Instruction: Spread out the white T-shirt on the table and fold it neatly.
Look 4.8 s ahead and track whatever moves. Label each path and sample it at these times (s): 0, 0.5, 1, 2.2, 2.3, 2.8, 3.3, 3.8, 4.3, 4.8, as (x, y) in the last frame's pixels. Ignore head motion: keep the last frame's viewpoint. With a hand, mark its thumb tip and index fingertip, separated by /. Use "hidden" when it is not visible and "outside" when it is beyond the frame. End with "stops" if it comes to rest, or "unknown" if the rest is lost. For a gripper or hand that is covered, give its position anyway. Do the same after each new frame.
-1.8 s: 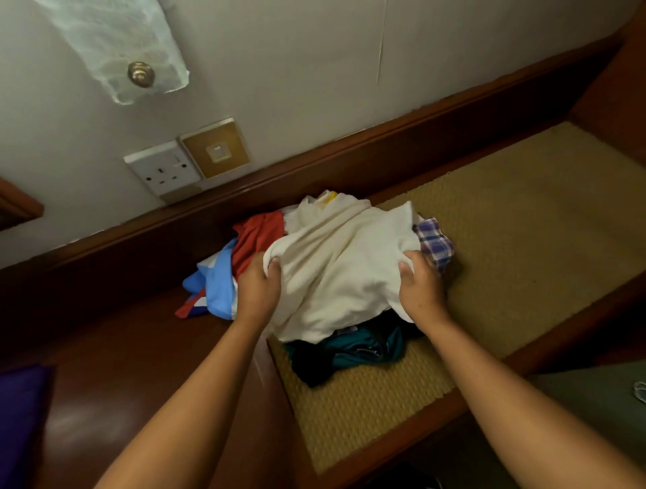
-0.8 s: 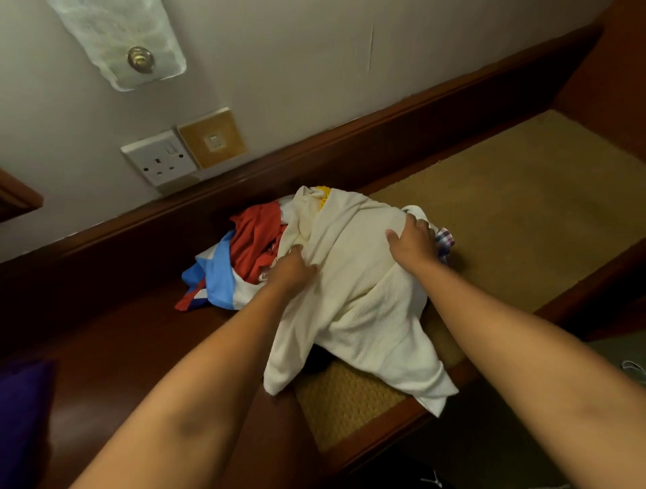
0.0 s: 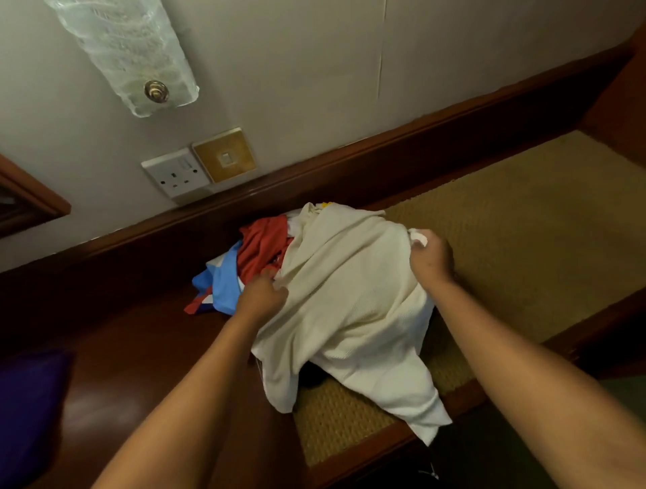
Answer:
white T-shirt: (348, 297) (354, 307) (361, 290) (364, 258) (365, 254) (303, 304) outside outside hidden outside
left hand: (284, 286)/(275, 272) (307, 246)/(305, 256) (307, 369)/(308, 327) (292, 267)/(291, 257) (296, 272)/(282, 249) (228, 268)/(235, 261) outside unknown
right hand: (417, 241)/(416, 232) (418, 277)/(404, 266) (351, 430)/(356, 391) (366, 267)/(370, 279) (356, 269)/(359, 285) (294, 335)/(284, 341) unknown

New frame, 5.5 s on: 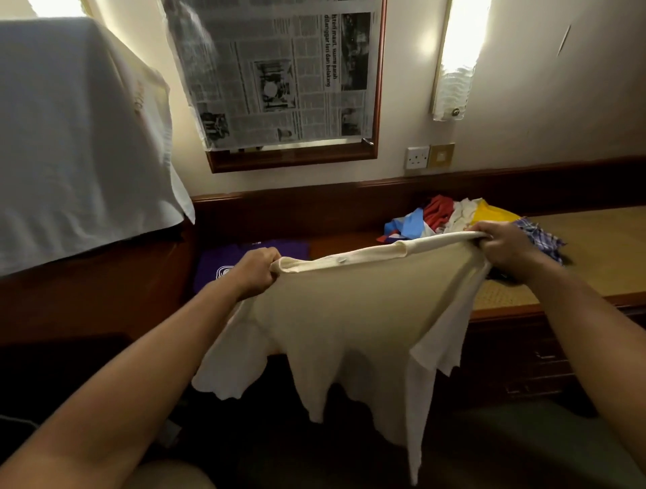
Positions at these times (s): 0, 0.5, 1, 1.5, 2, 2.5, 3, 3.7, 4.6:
white T-shirt: (358, 328) (384, 319) (397, 293) (381, 283) (367, 276) (357, 271) (359, 286) (361, 291) (360, 295)
left hand: (279, 272)/(278, 265) (277, 267)/(279, 268) (300, 252)/(298, 256) (297, 241)/(302, 248) (282, 233)/(285, 236) (296, 216)/(288, 223) (303, 266)/(299, 261) (296, 328)/(291, 333) (325, 326)/(316, 316)
right hand: (480, 242)/(462, 241) (474, 264)/(464, 265) (471, 235)/(468, 240) (447, 228)/(446, 231) (428, 217)/(427, 220) (400, 209)/(403, 215) (400, 255)/(401, 250) (439, 315)/(439, 306) (406, 314)/(410, 305)

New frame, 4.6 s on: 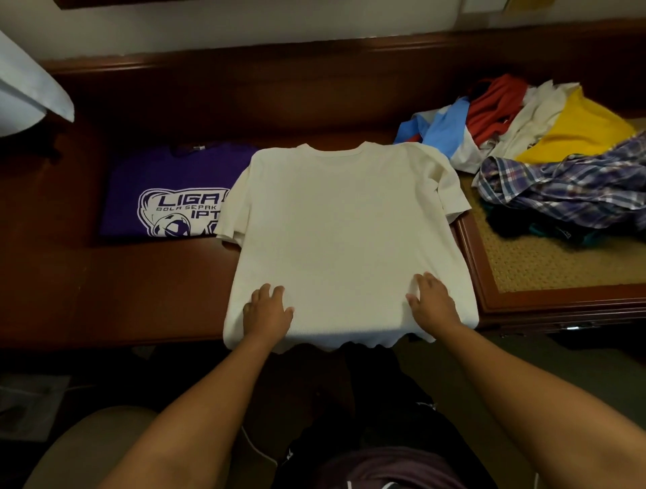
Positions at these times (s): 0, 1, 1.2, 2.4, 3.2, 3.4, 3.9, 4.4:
white T-shirt: (346, 257) (370, 243) (374, 236) (345, 237) (323, 234) (329, 232) (324, 233) (343, 243)
left hand: (291, 304)/(280, 283) (421, 155)/(426, 139) (425, 143)/(421, 142) (226, 217)/(216, 221) (209, 208)/(212, 220) (218, 187)/(223, 206) (205, 195)/(192, 196) (259, 180)/(267, 176)
right hand: (409, 293)/(416, 274) (466, 190)/(466, 191) (491, 167)/(483, 171) (243, 167)/(241, 157) (215, 186)/(210, 166) (214, 178)/(216, 172) (219, 134)/(214, 138) (330, 178)/(328, 179)

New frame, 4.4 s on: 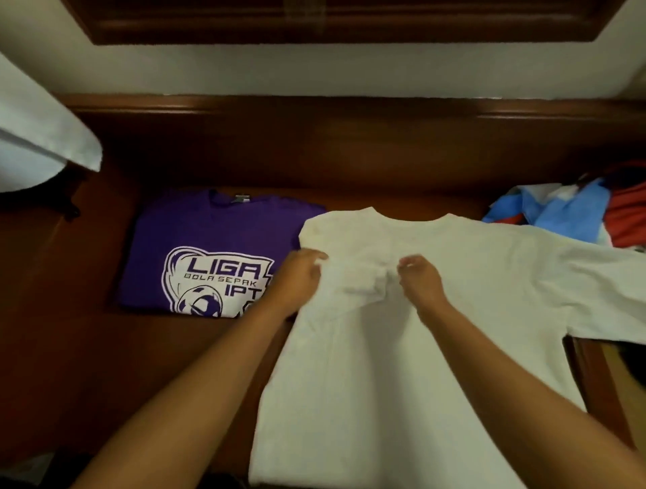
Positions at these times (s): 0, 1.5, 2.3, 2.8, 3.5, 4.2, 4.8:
white T-shirt: (419, 368) (410, 374) (429, 375) (435, 399) (445, 435) (438, 429) (436, 375)
left hand: (315, 264)/(324, 256) (300, 211)/(301, 211) (300, 356)/(295, 339) outside/(265, 482) outside (304, 463)/(310, 432) (322, 251)/(322, 230)
right hand: (404, 267)/(400, 264) (391, 240)/(399, 222) (356, 342)/(358, 336) (286, 375)/(299, 370) (388, 474)/(391, 436) (388, 465)/(402, 433) (385, 267)/(401, 264)

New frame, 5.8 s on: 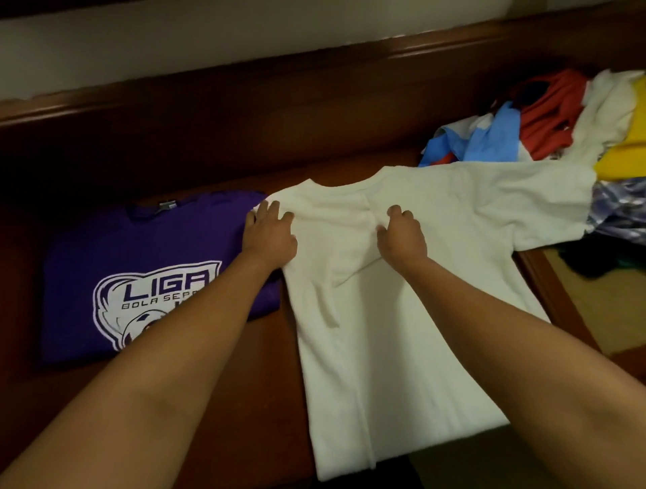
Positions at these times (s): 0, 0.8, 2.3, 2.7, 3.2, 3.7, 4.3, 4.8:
white T-shirt: (404, 328) (442, 297) (412, 330) (407, 319) (409, 321) (416, 319) (403, 322) (404, 337)
left hand: (294, 233)/(289, 209) (565, 171)/(564, 152) (390, 193)/(364, 191) (367, 180)/(359, 182) (402, 201)/(380, 179) (390, 220)/(370, 203) (473, 314)/(470, 286) (504, 343)/(508, 325)
right hand: (380, 223)/(391, 209) (564, 232)/(574, 235) (436, 192)/(420, 175) (430, 167)/(422, 171) (432, 161)/(428, 167) (438, 220)/(429, 204) (524, 349)/(518, 327) (567, 420)/(581, 395)

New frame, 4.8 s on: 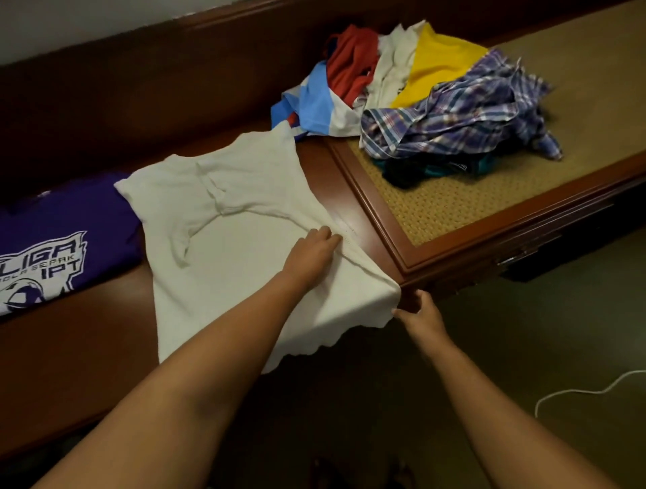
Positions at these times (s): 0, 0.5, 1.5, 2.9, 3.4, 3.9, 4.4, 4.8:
white T-shirt: (252, 267) (259, 284) (255, 288) (258, 293) (253, 280) (258, 293) (252, 308) (235, 330)
left hand: (330, 253)/(336, 239) (313, 239)/(319, 231) (335, 316)/(336, 318) (340, 348)/(347, 352) (219, 407)/(191, 406) (209, 419)/(206, 413) (201, 473)/(202, 461) (145, 459)/(145, 452)
right hand: (393, 308)/(412, 289) (377, 345)/(373, 333) (369, 331)/(358, 325) (367, 357)/(365, 354) (369, 328)/(378, 306) (352, 356)/(356, 351) (385, 391)/(385, 379) (375, 357)/(390, 324)

